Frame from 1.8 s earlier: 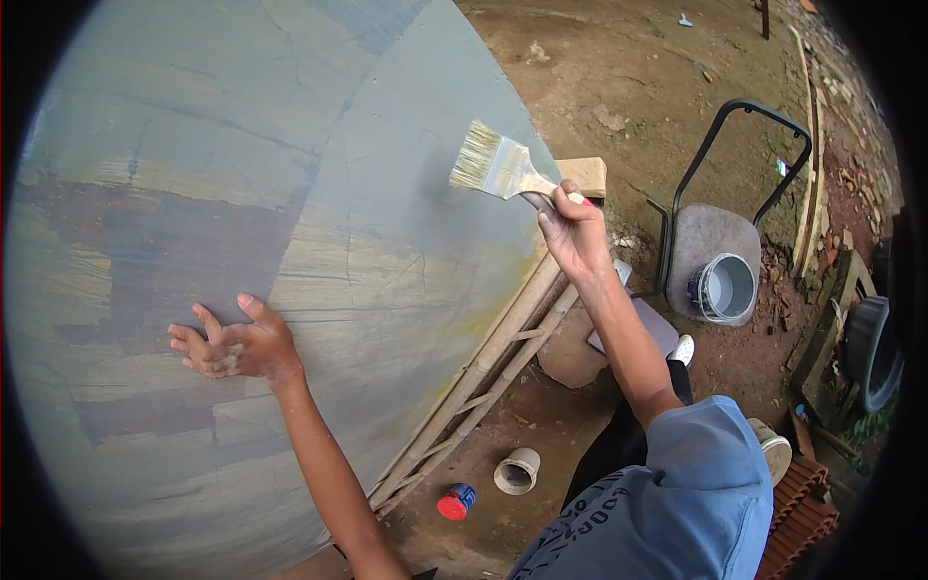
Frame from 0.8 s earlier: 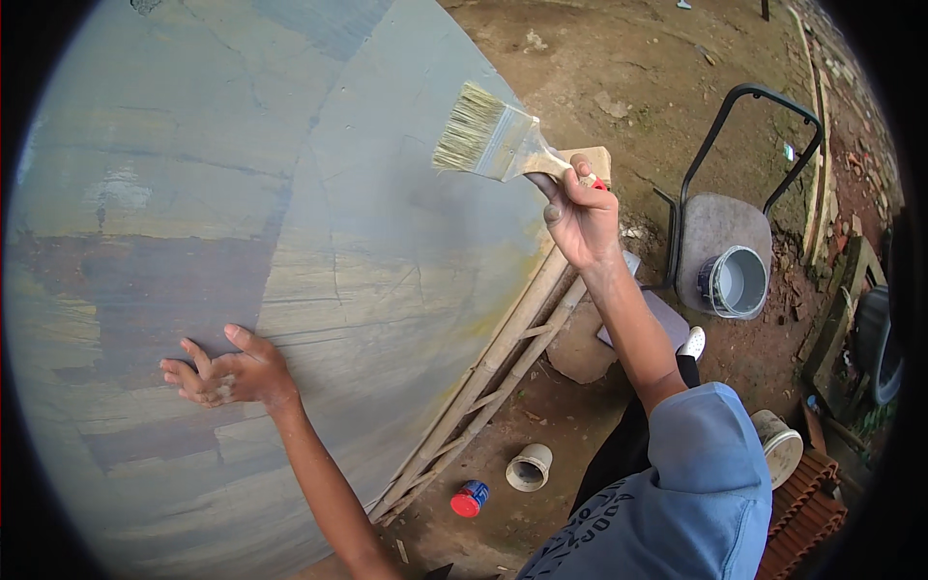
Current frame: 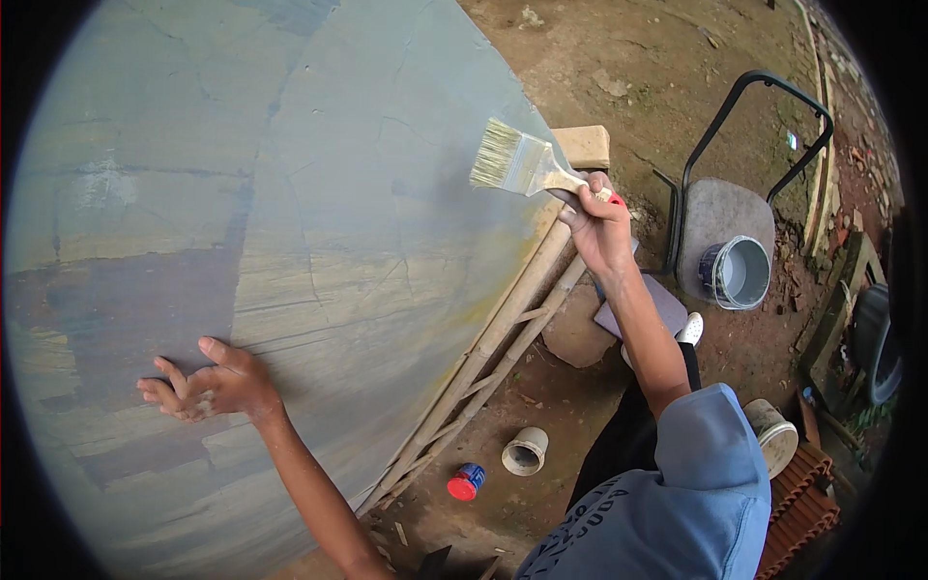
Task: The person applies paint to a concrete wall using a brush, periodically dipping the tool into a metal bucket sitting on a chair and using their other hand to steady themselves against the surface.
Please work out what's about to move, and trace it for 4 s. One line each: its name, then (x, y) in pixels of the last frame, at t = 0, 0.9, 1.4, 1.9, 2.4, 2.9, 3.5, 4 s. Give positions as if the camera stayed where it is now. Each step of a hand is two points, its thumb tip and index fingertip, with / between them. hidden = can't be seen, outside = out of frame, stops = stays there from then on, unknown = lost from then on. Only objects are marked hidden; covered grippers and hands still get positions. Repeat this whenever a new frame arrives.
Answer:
wide paintbrush with red-tipped handle: (539, 170) (522, 136) (531, 147) (589, 230) (572, 197) (548, 210) (583, 199) (578, 191)
left hand: (203, 337)/(157, 360) (208, 328)/(159, 353) (214, 326)/(163, 347) (201, 333)/(151, 365) (195, 326)/(160, 357) (197, 342)/(165, 374) (196, 320)/(155, 357) (194, 324)/(154, 358)
right hand: (581, 186)/(591, 184) (535, 141)/(546, 138) (557, 165)/(563, 160) (591, 228)/(594, 222) (585, 206)/(586, 202) (570, 217)/(572, 212) (586, 208)/(590, 204) (575, 202)/(580, 200)

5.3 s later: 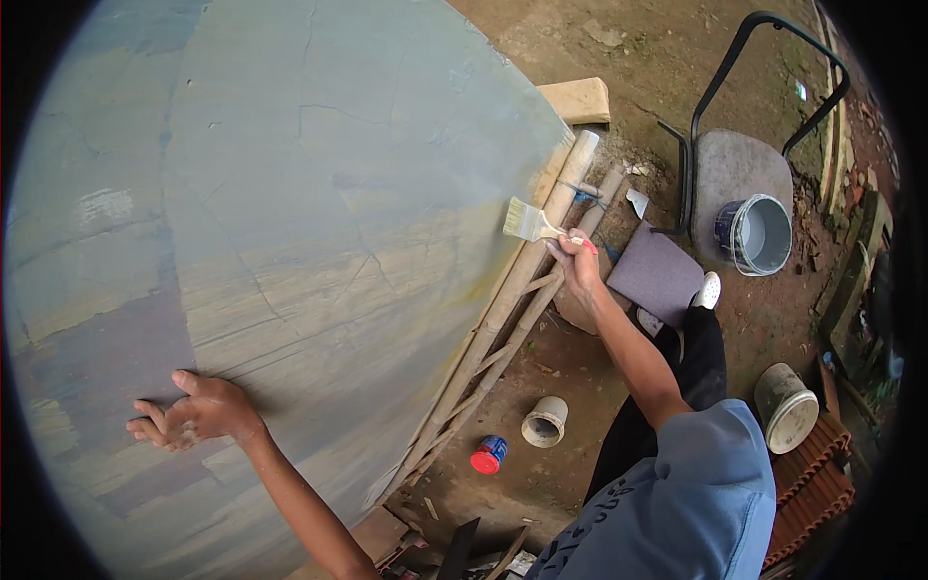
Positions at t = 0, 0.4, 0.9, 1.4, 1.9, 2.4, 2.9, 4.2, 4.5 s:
wide paintbrush with red-tipped handle: (544, 228) (535, 207) (557, 206) (472, 146) (554, 193) (532, 171) (75, 291) (589, 167) (580, 183)
left hand: (173, 359)/(143, 400) (175, 360)/(147, 398) (176, 358)/(144, 396) (173, 348)/(134, 385) (168, 345)/(137, 383) (182, 343)/(142, 378) (190, 324)/(139, 360) (172, 336)/(132, 377) (165, 345)/(138, 388)
right hand: (568, 232)/(572, 225) (564, 215)/(569, 209) (579, 216)/(583, 213) (496, 173)/(512, 181) (571, 205)/(578, 202) (523, 173)/(531, 175) (125, 285)/(157, 282) (601, 177)/(603, 173) (591, 195)/(594, 192)

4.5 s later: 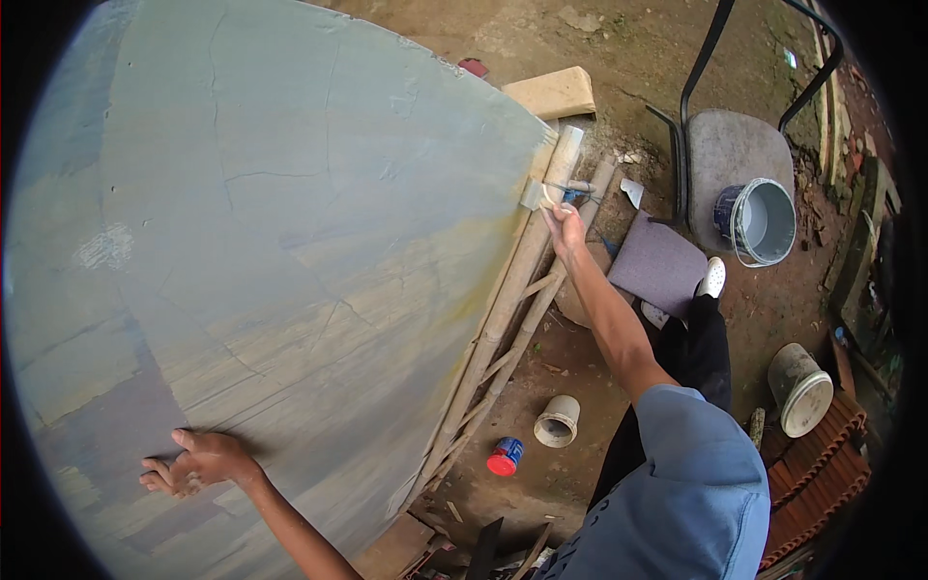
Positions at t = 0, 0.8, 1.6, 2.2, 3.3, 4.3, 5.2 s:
wide paintbrush with red-tipped handle: (544, 199) (531, 196) (432, 136) (686, 47) (743, 221) (753, 210) (768, 217)
left hand: (177, 429)/(162, 466) (178, 431)/(161, 467) (195, 410)/(158, 448) (194, 404)/(159, 439) (191, 422)/(164, 447) (192, 426)/(167, 472) (191, 423)/(159, 457)
right hand: (556, 208)/(559, 205) (539, 212)/(542, 206) (434, 140)/(446, 128) (767, 73)/(746, 51) (750, 221)/(750, 218) (754, 208)/(759, 208) (776, 216)/(777, 212)

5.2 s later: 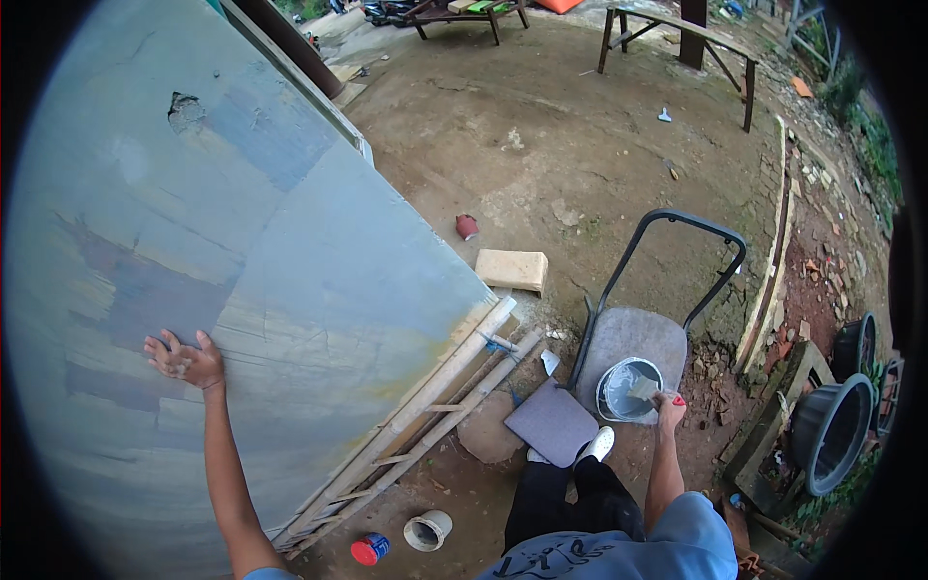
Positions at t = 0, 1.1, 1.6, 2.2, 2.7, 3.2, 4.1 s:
wide paintbrush with red-tipped handle: (654, 393) (498, 272) (319, 300) (111, 247) (69, 259) (47, 231) (312, 347)
left hand: (197, 327)/(161, 327) (224, 317)/(188, 314) (221, 316)/(190, 310) (132, 308)/(116, 314) (135, 309)/(117, 314) (133, 313)/(116, 320) (128, 317)/(113, 320)
right hand: (661, 393)/(665, 390) (534, 272)/(519, 257) (333, 297)/(336, 272) (102, 252)/(111, 216) (65, 259)/(66, 240) (42, 228)/(40, 214) (324, 352)/(315, 352)

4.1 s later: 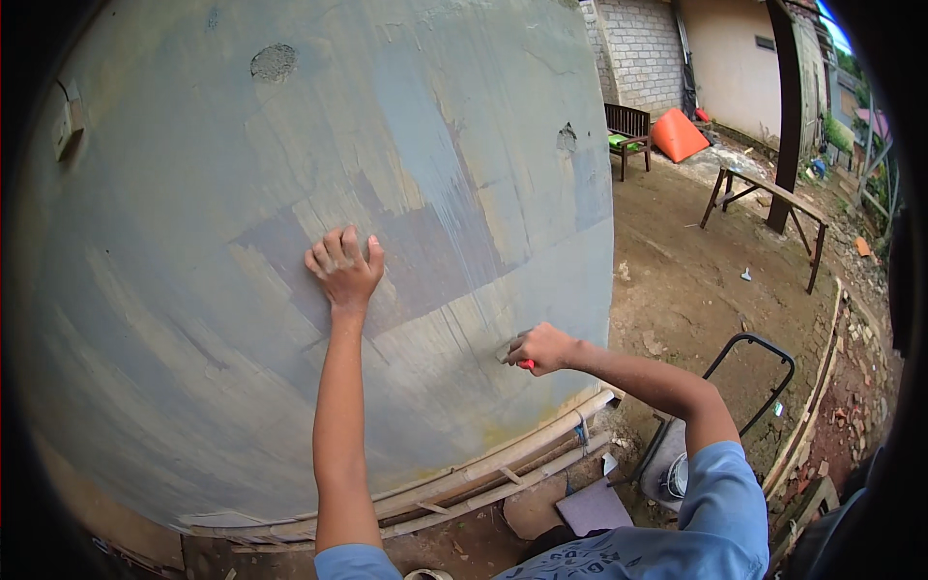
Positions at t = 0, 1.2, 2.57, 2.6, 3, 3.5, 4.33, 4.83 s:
wide paintbrush with red-tipped handle: (513, 354) (468, 212) (444, 141) (455, 184) (528, 362) (508, 330) (451, 238) (482, 308)
left hand: (369, 239)/(352, 229) (358, 242)/(342, 235) (349, 246)/(332, 238) (350, 246)/(333, 239) (362, 242)/(346, 234) (366, 237)/(350, 229) (356, 243)/(340, 237) (354, 240)/(340, 234)
right hand: (524, 361)/(512, 360) (487, 211)/(476, 212) (462, 162)/(447, 152) (484, 216)/(465, 204) (541, 368)/(529, 371) (391, 17)/(373, 16) (469, 231)/(455, 231) (502, 332)/(494, 331)

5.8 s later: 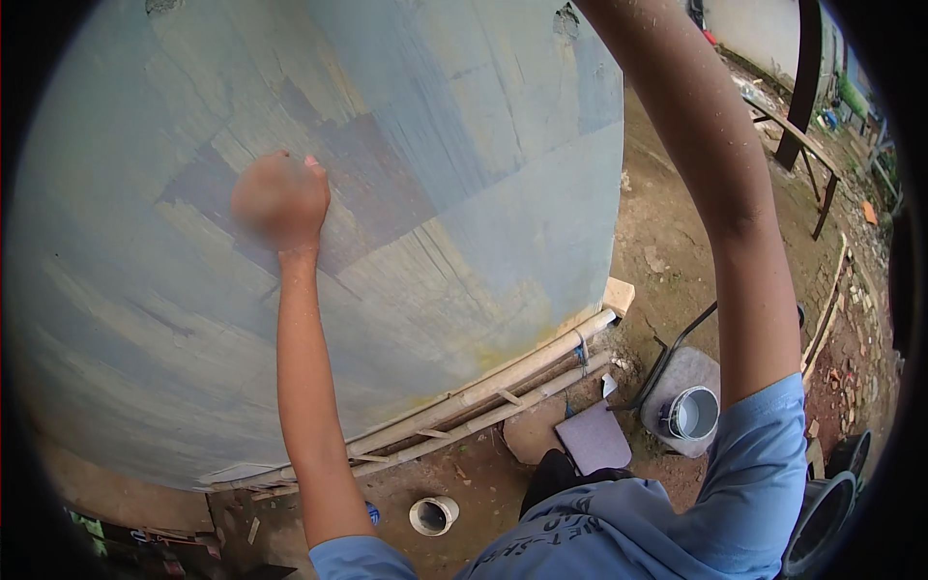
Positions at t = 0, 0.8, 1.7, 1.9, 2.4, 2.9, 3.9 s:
wide paintbrush with red-tipped handle: (498, 276) (497, 254) (531, 310) (532, 303) (526, 297) (517, 289) (369, 25)
right hand: outside (521, 253)/(506, 255) (551, 315)/(539, 317) (547, 302)/(533, 306) unknown

